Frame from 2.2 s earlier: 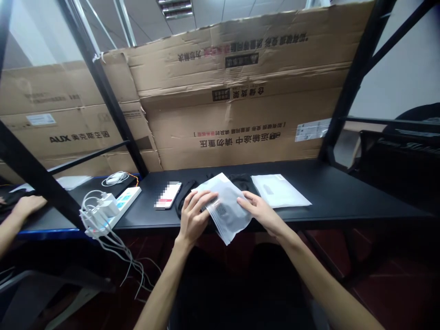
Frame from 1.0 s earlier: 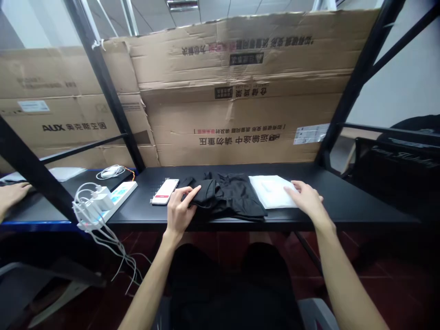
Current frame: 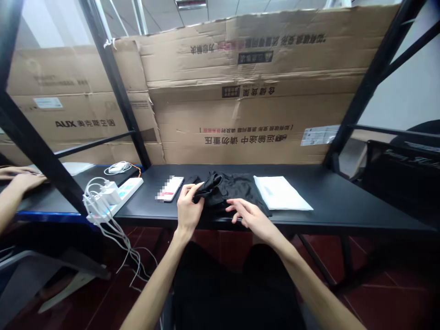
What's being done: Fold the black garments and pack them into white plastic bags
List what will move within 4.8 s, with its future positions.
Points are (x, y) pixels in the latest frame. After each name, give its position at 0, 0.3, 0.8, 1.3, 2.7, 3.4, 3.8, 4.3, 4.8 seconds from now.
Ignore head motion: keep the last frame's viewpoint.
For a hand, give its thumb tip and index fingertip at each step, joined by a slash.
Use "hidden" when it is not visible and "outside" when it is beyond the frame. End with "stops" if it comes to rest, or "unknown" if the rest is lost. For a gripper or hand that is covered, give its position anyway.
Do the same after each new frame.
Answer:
black garment: (211, 189) (208, 186) (217, 191) (222, 195) (230, 187) (222, 185) (222, 191) (223, 199) (228, 196)
left hand: (200, 195)/(204, 183) (198, 193)/(201, 184) (210, 190)/(210, 186) (202, 192)/(199, 189) (206, 175)/(205, 173) (191, 175)/(194, 171) (184, 185)/(188, 184) (177, 203)/(186, 203) (206, 183)/(211, 181)
right hand: (233, 199)/(227, 203) (217, 197)/(210, 209) (228, 186)/(231, 188) unknown

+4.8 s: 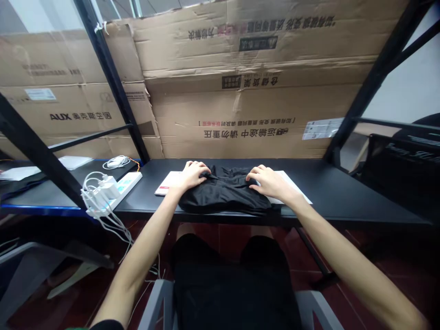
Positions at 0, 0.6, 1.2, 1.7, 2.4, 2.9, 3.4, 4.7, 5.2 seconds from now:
black garment: (227, 191) (228, 181) (226, 189) (218, 188) stops
left hand: (205, 177)/(210, 176) (209, 159)/(211, 159) (219, 177)/(220, 172) (203, 184)/(201, 178) (199, 186)/(201, 181) (197, 188)/(202, 183) stops
right hand: (252, 185)/(248, 184) (256, 158)/(253, 158) (231, 175)/(237, 170) (228, 186)/(235, 177) (239, 193)/(238, 184) stops

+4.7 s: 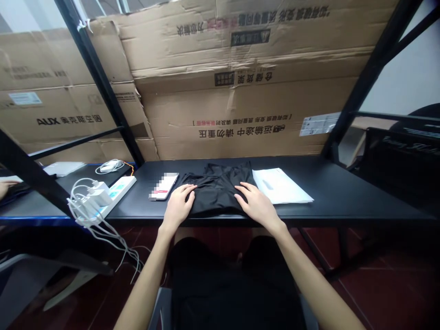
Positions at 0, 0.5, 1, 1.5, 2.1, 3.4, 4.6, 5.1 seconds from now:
black garment: (214, 191) (214, 191) (214, 191) (214, 191) (214, 191) (223, 185) (226, 189) (222, 197)
left hand: (193, 192)/(198, 187) (193, 192)/(198, 187) (193, 192)/(198, 187) (193, 192)/(198, 187) (193, 192)/(198, 187) (206, 164)/(207, 161) (204, 183)/(206, 185) (190, 209)/(193, 203)
right hand: (237, 194)/(235, 186) (237, 193)/(235, 186) (237, 193)/(234, 187) (236, 193)/(234, 187) (237, 193)/(233, 186) (244, 164)/(243, 160) (256, 184)/(253, 185) (256, 211)/(256, 205)

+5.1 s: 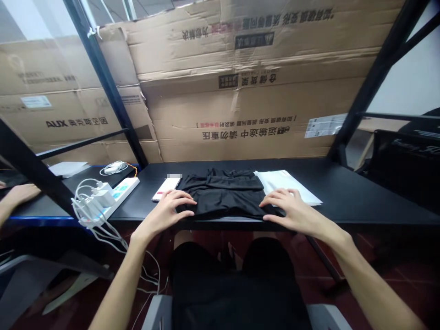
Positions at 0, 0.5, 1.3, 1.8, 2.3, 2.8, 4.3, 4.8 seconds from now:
black garment: (226, 199) (225, 198) (223, 183) (222, 184) (222, 186) (224, 185) (232, 184) (237, 186)
left hand: (194, 211)/(196, 205) (187, 207)/(191, 206) (186, 172)/(188, 174) (189, 175)/(190, 176) (186, 183)/(181, 189) (185, 179)/(183, 181) (215, 171)/(216, 161) (232, 187)/(234, 177)
right hand: (262, 214)/(261, 208) (269, 202)/(265, 203) (260, 169)/(263, 171) (254, 171)/(257, 172) (204, 191)/(210, 171) (194, 193)/(206, 180) (206, 196)/(218, 180) (233, 199)/(239, 181)

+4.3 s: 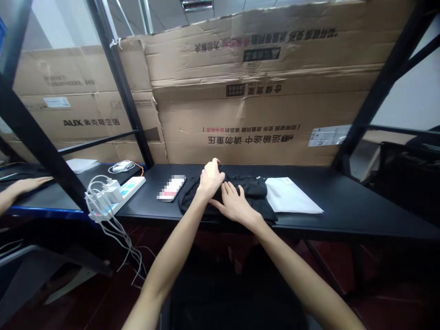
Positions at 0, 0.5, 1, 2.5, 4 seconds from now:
white plastic bag: (291, 196) (291, 196) (291, 196) (286, 193) (251, 175)
black garment: (235, 188) (240, 190) (233, 186) (241, 191) (253, 200)
left hand: (219, 174)/(220, 165) (235, 190)/(237, 182) (214, 182)/(208, 189) (252, 197)/(248, 187) (246, 188)/(253, 183)
right hand: (210, 198)/(221, 183) (235, 202)/(242, 185) (224, 199)/(233, 185) (271, 191)/(275, 190) (262, 187)/(257, 187)

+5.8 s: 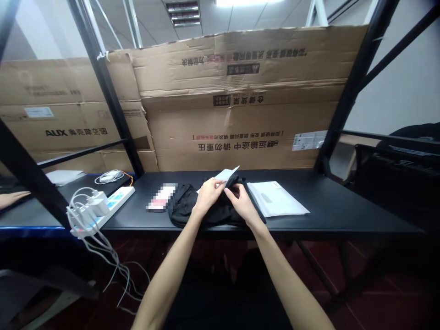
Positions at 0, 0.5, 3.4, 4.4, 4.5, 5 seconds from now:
white plastic bag: (222, 180) (222, 177) (221, 189) (219, 195) stops
black garment: (234, 190) (237, 191) hidden (220, 200) stops
left hand: (223, 184)/(226, 182) (219, 185)/(224, 177) (224, 198)/(228, 187) (210, 209)/(211, 211) stops
right hand: (226, 189)/(229, 185) (235, 182)/(240, 180) unknown

